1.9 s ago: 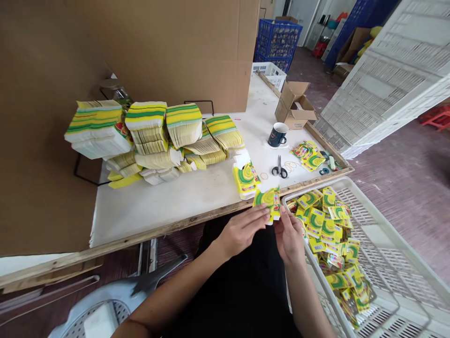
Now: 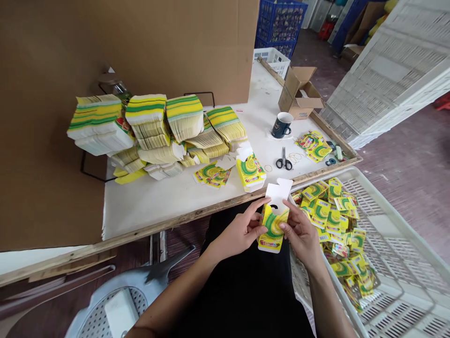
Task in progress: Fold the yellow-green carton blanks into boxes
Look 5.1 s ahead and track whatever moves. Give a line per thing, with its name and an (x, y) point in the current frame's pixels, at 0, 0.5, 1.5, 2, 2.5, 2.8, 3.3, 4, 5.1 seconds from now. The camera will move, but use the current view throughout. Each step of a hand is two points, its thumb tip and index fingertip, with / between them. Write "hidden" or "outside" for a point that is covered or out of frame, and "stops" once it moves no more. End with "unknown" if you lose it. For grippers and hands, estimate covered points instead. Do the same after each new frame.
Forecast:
yellow-green carton blank: (274, 220) (275, 232) (284, 221) hidden hidden hidden hidden hidden hidden
yellow-green carton blank: (209, 174) (209, 174) (209, 174) (212, 173) (240, 199) (252, 213) (251, 218) (253, 221) (266, 229)
left hand: (269, 228)/(269, 200) (273, 243)/(270, 208) (267, 221)/(267, 202) (213, 179)/(205, 169) (230, 207)/(234, 203) (244, 217)/(247, 216) (248, 221)/(248, 219) (251, 222)/(249, 223) (263, 230)/(266, 234)
right hand: (278, 223)/(281, 202) (287, 220)/(284, 210) (301, 216)/(304, 212) (280, 218)/(279, 212) (243, 221)/(245, 200) (248, 225)/(257, 201) (251, 226)/(257, 206) (257, 228)/(255, 214) (274, 223)/(275, 214)

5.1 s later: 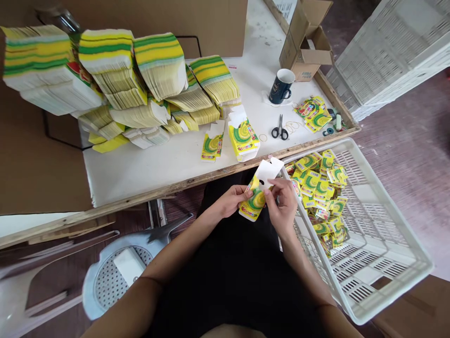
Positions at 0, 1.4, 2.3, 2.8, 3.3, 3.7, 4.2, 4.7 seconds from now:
yellow-green carton blank: (258, 192) (259, 198) (258, 197) (341, 171) hidden hidden hidden hidden
yellow-green carton blank: (212, 144) (212, 144) (212, 144) (214, 139) (213, 140) (243, 171) (251, 188) (246, 198)
left hand: (256, 194)/(259, 198) (259, 198)/(261, 182) (260, 196)/(262, 179) (218, 147)/(210, 141) (207, 149)/(202, 143) (237, 180)/(236, 174) (247, 189)/(248, 187) (251, 191)/(256, 199)
right hand: (267, 189)/(268, 180) (268, 192)/(266, 182) (267, 188)/(267, 179) (307, 180)/(306, 182) (277, 180)/(279, 176) (248, 187)/(254, 167) (248, 192)/(254, 179) (249, 198)/(256, 189)

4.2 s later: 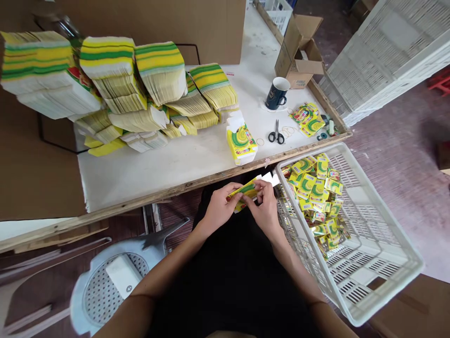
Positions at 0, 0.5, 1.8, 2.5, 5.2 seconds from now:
yellow-green carton blank: (249, 191) (245, 201) (249, 190) (259, 193) hidden
yellow-green carton blank: (241, 137) (241, 137) (241, 137) (241, 137) (265, 162)
left hand: (245, 192)/(247, 190) (250, 194)/(254, 202) (251, 188)/(255, 188) (257, 199)/(256, 176) (221, 185)/(229, 186)
right hand: (246, 195)/(252, 183) (247, 201)/(254, 191) (255, 193)/(263, 180) (267, 193)/(267, 180) (272, 180)/(274, 180)

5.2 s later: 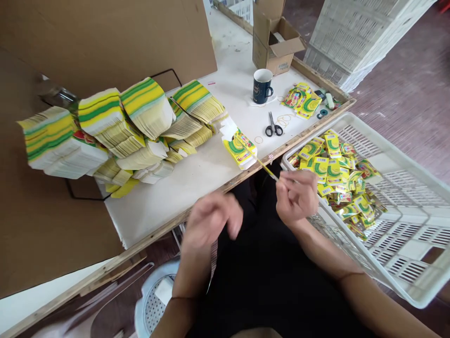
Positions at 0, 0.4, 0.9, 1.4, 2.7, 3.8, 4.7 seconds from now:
yellow-green carton blank: (264, 166) (241, 188) (249, 195) (255, 204) (266, 204) (304, 161) hidden
yellow-green carton blank: (238, 145) (238, 145) (238, 145) (238, 145) (238, 145) (238, 145) (261, 183)
left hand: (225, 204)/(235, 200) (238, 191)/(244, 171) (249, 190)/(263, 186) (254, 200)/(267, 202) (265, 205)/(259, 182) (259, 182)/(254, 163) (253, 193)/(251, 173)
right hand: (276, 182)/(278, 182) (255, 216)/(256, 219) (264, 190)/(261, 177) (263, 187)/(263, 189) (273, 184)/(268, 183) (310, 172)/(316, 172) (269, 186)/(270, 183)

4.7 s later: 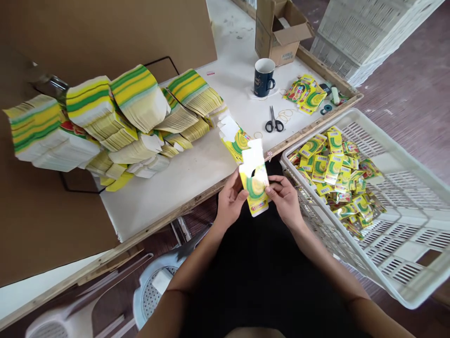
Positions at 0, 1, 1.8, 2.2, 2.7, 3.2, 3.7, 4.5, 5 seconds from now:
yellow-green carton blank: (255, 184) (259, 186) (265, 206) (264, 205) (270, 208) hidden hidden hidden hidden
yellow-green carton blank: (236, 141) (236, 141) (236, 141) (236, 141) (236, 141) (242, 150) (252, 162) (248, 193) (251, 188)
left hand: (248, 192)/(247, 171) (260, 193)/(243, 172) (263, 204)/(262, 187) (265, 204)/(263, 184) (271, 203)/(268, 183) (248, 169)/(250, 155) (251, 192)/(265, 185) (247, 194)/(262, 185) (253, 187)/(252, 182)
right hand: (265, 186)/(267, 182) (263, 190)/(268, 181) (275, 192)/(267, 188) (263, 196)/(265, 183) (269, 193)/(268, 185) (283, 186)/(283, 183) (266, 174)/(265, 174) (261, 195)/(264, 194) (260, 193)/(262, 201)

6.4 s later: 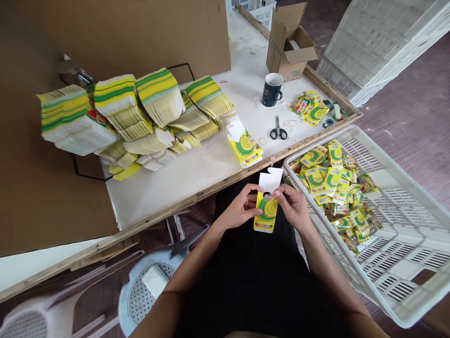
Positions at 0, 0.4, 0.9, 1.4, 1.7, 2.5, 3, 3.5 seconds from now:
yellow-green carton blank: (267, 206) (265, 201) (265, 201) (270, 200) (352, 165) hidden hidden hidden
yellow-green carton blank: (245, 145) (245, 145) (245, 145) (245, 145) (244, 144) (260, 185) stops
left hand: (266, 213)/(262, 192) (266, 202)/(265, 184) (266, 202)/(262, 181) (270, 197)/(265, 177) (257, 169)/(251, 151) (256, 188)/(268, 177) (259, 184)/(260, 180) (260, 191)/(249, 175)
right hand: (274, 192)/(271, 198) (288, 194)/(274, 184) (265, 193)/(267, 182) (277, 185)/(278, 181) (306, 180)/(313, 179) (268, 189)/(270, 186) (264, 190)/(267, 193) (267, 192)/(268, 180)

